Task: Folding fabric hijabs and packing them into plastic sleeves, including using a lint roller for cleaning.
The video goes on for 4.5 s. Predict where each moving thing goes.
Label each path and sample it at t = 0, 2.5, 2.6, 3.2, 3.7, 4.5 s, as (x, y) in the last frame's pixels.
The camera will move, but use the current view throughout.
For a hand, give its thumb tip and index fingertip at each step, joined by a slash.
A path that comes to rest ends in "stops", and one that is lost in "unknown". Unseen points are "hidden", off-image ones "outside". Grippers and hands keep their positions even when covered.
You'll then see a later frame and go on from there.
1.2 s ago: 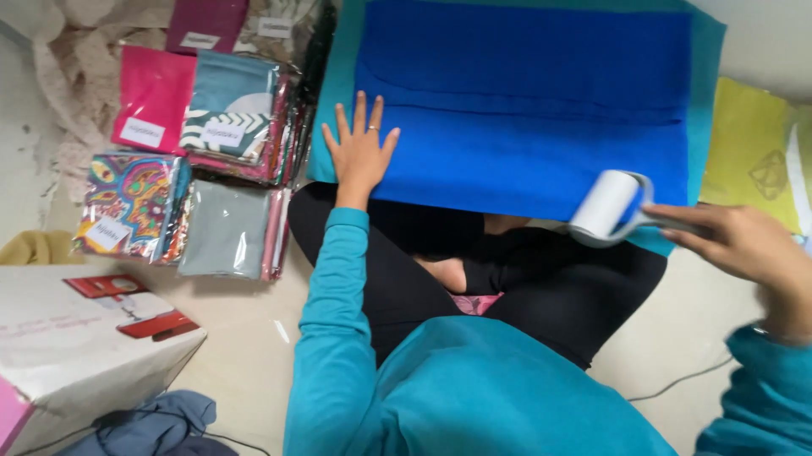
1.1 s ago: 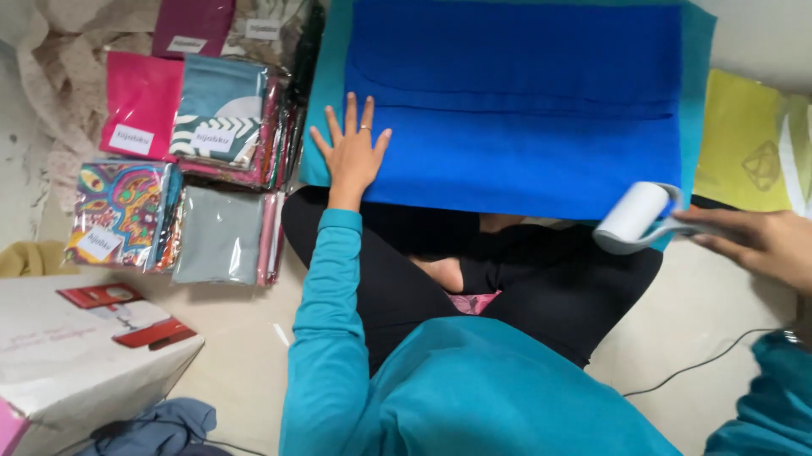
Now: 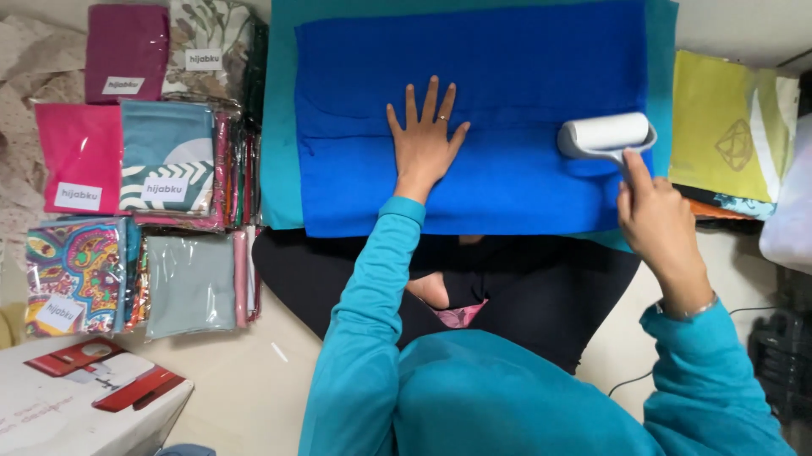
royal blue hijab: (472, 123) (472, 123) (472, 123) (483, 135) (481, 138) (480, 155)
left hand: (468, 124)/(450, 85) (361, 111)/(364, 89) (361, 109)/(363, 87) (318, 93)/(321, 100) (314, 106)/(319, 95) (316, 248)/(295, 247)

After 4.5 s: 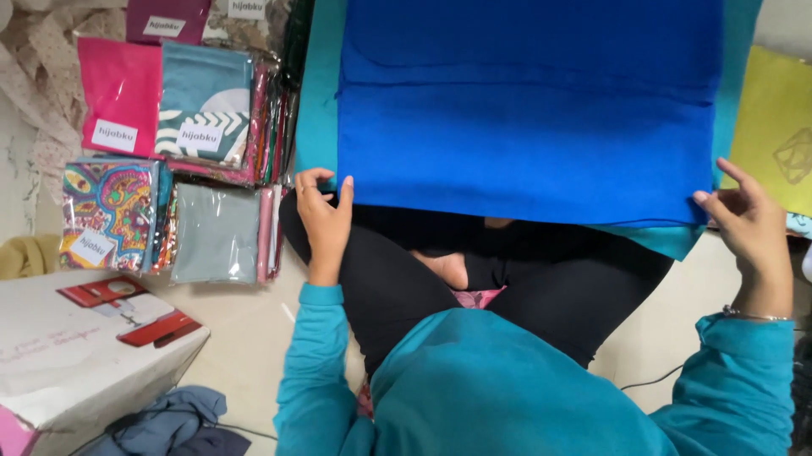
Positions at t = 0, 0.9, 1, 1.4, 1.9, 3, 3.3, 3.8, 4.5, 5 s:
royal blue hijab: (528, 101) (529, 89) (529, 83) (539, 52) (533, 104) (527, 100) (525, 108) (523, 105) (520, 96) (525, 103)
left hand: (350, 177)/(329, 173) (343, 173)/(350, 163) (341, 156)/(345, 147) (332, 94)/(335, 99) (401, 138)/(405, 109) (363, 13)/outside (364, 22)/(358, 4) outside (381, 75)/(385, 71) (416, 190)/(415, 166)
right hand: (696, 194)/(722, 160) (744, 163)/(752, 160) (744, 163)/(752, 160) (769, 118)/(777, 95) (686, 162)/(706, 129) (752, 4)/outside (696, 27)/(710, 1) (689, 17)/outside (682, 104)/(672, 77) (695, 163)/(712, 130)

